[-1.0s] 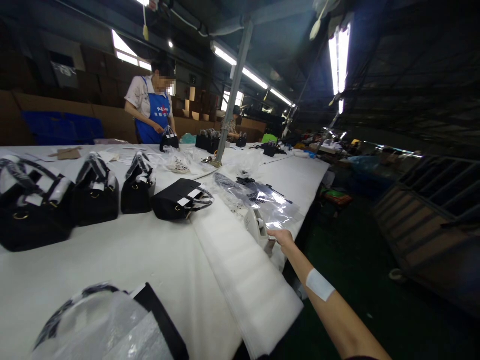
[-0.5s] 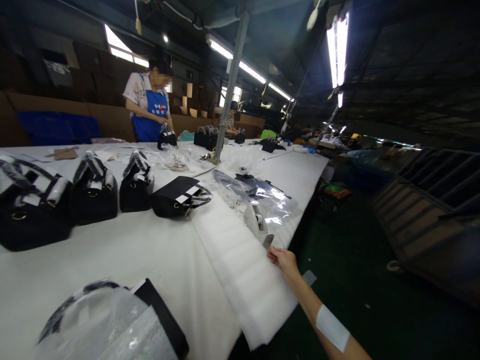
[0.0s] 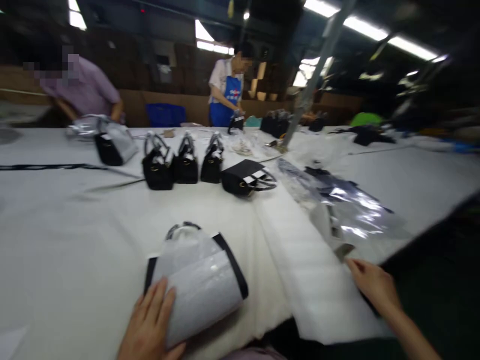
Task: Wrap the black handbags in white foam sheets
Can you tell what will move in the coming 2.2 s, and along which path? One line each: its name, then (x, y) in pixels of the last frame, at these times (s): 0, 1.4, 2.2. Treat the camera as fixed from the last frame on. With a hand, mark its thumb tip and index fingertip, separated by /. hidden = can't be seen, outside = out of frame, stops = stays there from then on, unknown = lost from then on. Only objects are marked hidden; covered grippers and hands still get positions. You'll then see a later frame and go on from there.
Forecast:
black handbag wrapped in white foam: (197, 285) (189, 287) (184, 293)
piece of clear tape: (344, 253) (149, 273) hidden
left hand: (174, 330)/(178, 292) (171, 340)/(160, 283) (167, 295)/(166, 267)
right hand: (343, 260)/(343, 268) (157, 278)/(161, 274) (191, 233)/(186, 229)

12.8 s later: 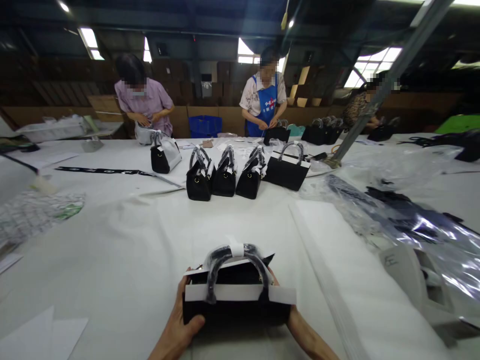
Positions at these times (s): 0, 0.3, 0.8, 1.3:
black handbag with plastic-covered handles: (236, 298) (233, 307) (237, 306) (226, 302)
left hand: (200, 317)/(189, 276) (197, 318)/(187, 287) (196, 325)/(182, 270) (191, 269)/(196, 267)

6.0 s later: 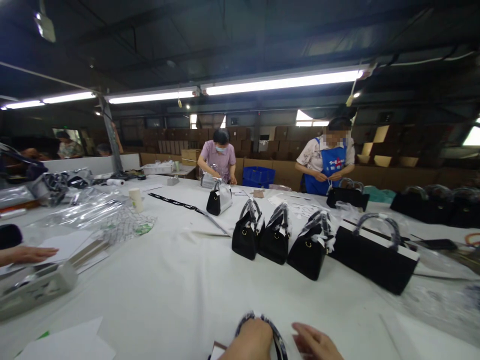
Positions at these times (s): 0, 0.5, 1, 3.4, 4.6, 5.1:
black handbag with plastic-covered handles: (251, 350) (251, 350) outside hidden outside outside
white foam sheet: hidden hidden (288, 354) hidden outside outside
left hand: outside/(266, 343) (275, 357)/(276, 358) (283, 340)/(283, 346) unknown

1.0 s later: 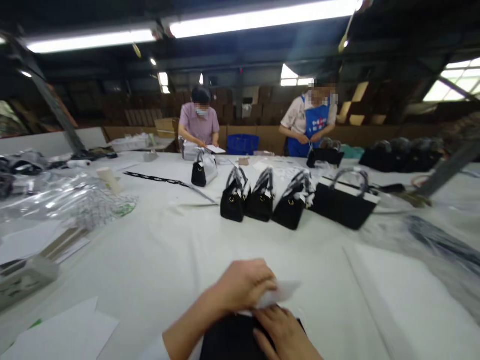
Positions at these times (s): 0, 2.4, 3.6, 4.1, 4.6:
white foam sheet: (276, 294) hidden (244, 304) (246, 328) outside

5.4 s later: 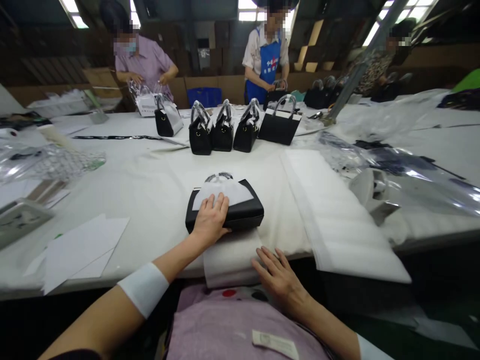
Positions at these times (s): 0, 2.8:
black handbag with plastic-covered handles: (224, 207) (223, 190)
white foam sheet: (223, 195) (228, 205)
left hand: (228, 228)/(228, 197) (232, 213)/(234, 205)
right hand: (265, 270)/(253, 259) (228, 189)/(234, 192)

